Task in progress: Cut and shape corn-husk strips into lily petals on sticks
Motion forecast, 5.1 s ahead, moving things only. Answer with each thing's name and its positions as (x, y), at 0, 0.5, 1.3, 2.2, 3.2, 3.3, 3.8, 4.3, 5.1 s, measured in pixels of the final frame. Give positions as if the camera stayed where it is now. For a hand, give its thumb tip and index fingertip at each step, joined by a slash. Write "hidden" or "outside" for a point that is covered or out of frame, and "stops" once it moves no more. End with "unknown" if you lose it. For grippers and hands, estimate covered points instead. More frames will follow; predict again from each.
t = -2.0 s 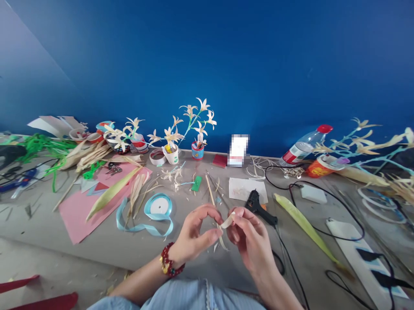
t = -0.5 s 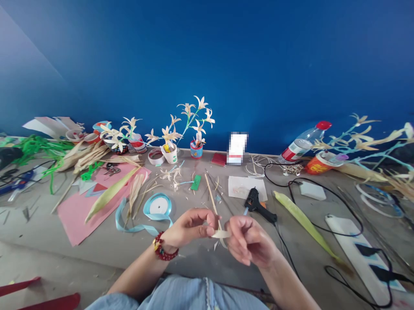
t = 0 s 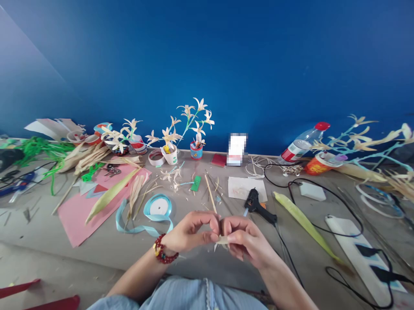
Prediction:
small corn-husk petal: (223, 240) (223, 232) (217, 231) (216, 229) (216, 229) (213, 229) (190, 193) (188, 209) (191, 195)
left hand: (219, 237)/(212, 239) (213, 227)/(216, 233) (207, 223)/(205, 228) (207, 223)/(205, 232) (210, 225)/(210, 228) (208, 225)/(207, 228) (189, 195)/(193, 199) (194, 205)/(197, 207) (177, 222)/(185, 223)
right hand: (228, 237)/(232, 242) (232, 238)/(236, 243) (228, 233)/(230, 240) (233, 224)/(234, 231) (222, 224)/(225, 233) (219, 221)/(220, 231) (224, 227)/(225, 233) (236, 226)/(233, 225) (247, 221)/(242, 208)

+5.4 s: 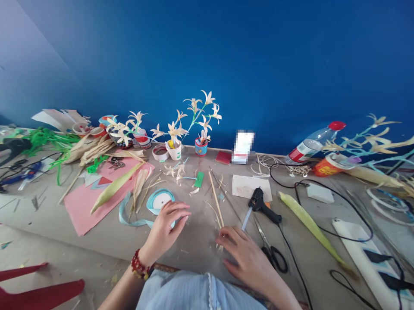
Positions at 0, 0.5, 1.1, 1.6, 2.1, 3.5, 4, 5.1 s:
narrow corn-husk strip: (219, 226) (230, 215) (217, 202) (214, 201) (214, 199) (217, 202) (217, 200) (223, 198)
black-handled scissors: (268, 246) (268, 246) (268, 246) (273, 247) hidden (238, 237) (241, 237) (250, 238)
left hand: (185, 217)/(192, 217) (221, 241)/(229, 237) (223, 217)/(221, 221) (215, 211)/(212, 212) (216, 208)/(212, 211) (217, 207)/(215, 212) (219, 207)/(217, 213) (223, 208)/(220, 213)
right hand: (228, 255)/(216, 245) (250, 226)/(253, 228) (258, 234)/(254, 236) (274, 263)/(277, 268) unknown

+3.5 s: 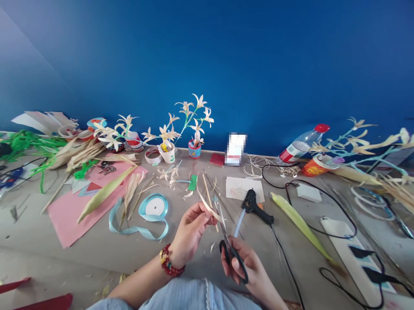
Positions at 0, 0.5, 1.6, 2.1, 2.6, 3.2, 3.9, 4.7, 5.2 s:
narrow corn-husk strip: (209, 208) (208, 206) (212, 204) (210, 212) (212, 210) (215, 200) (218, 200) (223, 239) (216, 228)
black-handled scissors: (228, 246) (231, 247) (239, 246) (256, 229) (252, 231) (229, 248) (230, 247) (251, 228) (247, 229)
left hand: (211, 212)/(209, 217) (212, 212)/(210, 218) (216, 212)/(213, 217) (217, 223)/(213, 225) (218, 224)/(217, 226) (214, 222)/(211, 232) (218, 223)/(215, 233) (215, 240)/(215, 245) (215, 221)/(214, 220)
right hand: (234, 260)/(223, 259) (231, 259)/(227, 261) (232, 250)/(237, 259) (229, 228)/(235, 225) (223, 231)/(230, 228) (226, 257)/(227, 259) (226, 255)/(231, 259) (226, 236)/(228, 227) (222, 238)/(229, 229)

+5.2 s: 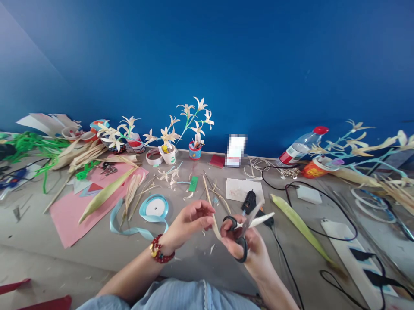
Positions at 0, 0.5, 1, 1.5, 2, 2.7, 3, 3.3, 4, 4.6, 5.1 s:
narrow corn-husk strip: (216, 228) (215, 222) (214, 216) (214, 219) (214, 220) (216, 222) (216, 227) (217, 227) (217, 226) stops
black-handled scissors: (245, 227) (236, 223) (222, 241) (222, 241) (223, 241) (228, 243) stops
left hand: (215, 222)/(214, 220) (214, 221)/(211, 226) (212, 218)/(210, 224) (212, 217)/(210, 226) (212, 218)/(211, 227) (216, 222)/(213, 229) (215, 228)/(212, 235) (214, 228)/(211, 234) (216, 227)/(212, 234) stops
right hand: (222, 239)/(229, 229) (220, 234)/(223, 232) (218, 253)/(222, 257) (217, 254)/(223, 258) (218, 254)/(226, 258) (225, 255)/(230, 260) (233, 264)/(234, 267) (232, 263)/(234, 266) (231, 264)/(233, 266) (227, 261)/(231, 263) (227, 260)/(230, 264)

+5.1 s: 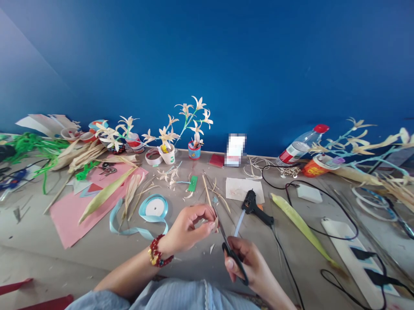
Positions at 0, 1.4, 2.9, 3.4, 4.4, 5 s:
narrow corn-husk strip: (216, 224) (218, 229) (219, 236) (218, 227) (222, 228) (223, 229)
black-handled scissors: (228, 245) (246, 225) (259, 252) (272, 268) stops
left hand: (216, 223)/(211, 231) (214, 228)/(212, 228) (205, 230)/(217, 232) (211, 227)/(214, 231) (216, 225)/(219, 231) (215, 223)/(220, 228)
right hand: (226, 260)/(230, 264) (225, 229)/(229, 227) (258, 260)/(263, 261) (223, 230)/(220, 234) (228, 230)/(227, 240) (230, 230)/(229, 241)

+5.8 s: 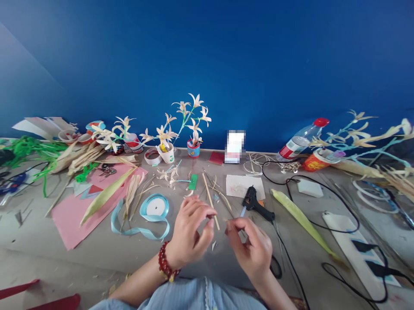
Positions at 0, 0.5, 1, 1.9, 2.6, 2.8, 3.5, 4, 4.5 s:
narrow corn-husk strip: (228, 221) (222, 225) (216, 224) (217, 225) (212, 222) (215, 217) (221, 227) (229, 222) (226, 225)
left hand: (209, 220)/(216, 220) (215, 226)/(219, 233) (210, 225)/(213, 232) (211, 226)/(214, 235) (206, 223)/(210, 231) (204, 219)/(206, 228) (221, 230)/(219, 230) (213, 223)/(213, 221) (221, 227)/(218, 228)
right hand: (231, 225)/(231, 234) (230, 226)/(228, 236) (237, 226)/(234, 224) (226, 226)/(222, 234) (232, 222)/(232, 230) (240, 222)/(237, 220) (225, 219)/(230, 227) (235, 213)/(240, 221) (227, 219)/(234, 227)

